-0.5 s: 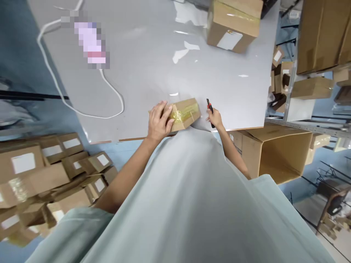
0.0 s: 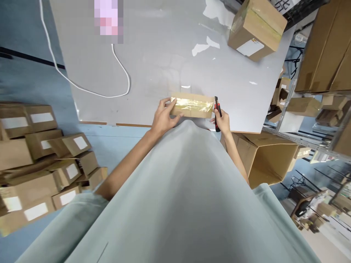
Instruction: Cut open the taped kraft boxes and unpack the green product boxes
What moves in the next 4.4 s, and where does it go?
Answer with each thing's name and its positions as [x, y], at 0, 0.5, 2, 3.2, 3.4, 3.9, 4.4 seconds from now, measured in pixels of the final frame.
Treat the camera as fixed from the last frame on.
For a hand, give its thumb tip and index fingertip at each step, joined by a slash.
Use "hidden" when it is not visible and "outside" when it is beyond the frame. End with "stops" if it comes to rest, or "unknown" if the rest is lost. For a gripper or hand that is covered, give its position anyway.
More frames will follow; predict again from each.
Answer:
small taped kraft box: [192, 106] [194, 105] [193, 106] [190, 106] [187, 106] [202, 102] [202, 107]
red and black utility knife: [217, 113] [194, 111] [223, 110] [216, 114] [214, 114] [219, 109] [218, 115]
left hand: [183, 113]/[175, 98] [183, 111]/[181, 98] [184, 110]/[178, 98] [183, 110]/[171, 99] [176, 109]/[166, 100] [187, 110]/[185, 102] [191, 100]/[190, 96]
right hand: [214, 107]/[211, 111] [192, 110]/[194, 110] [218, 108]/[213, 109] unknown

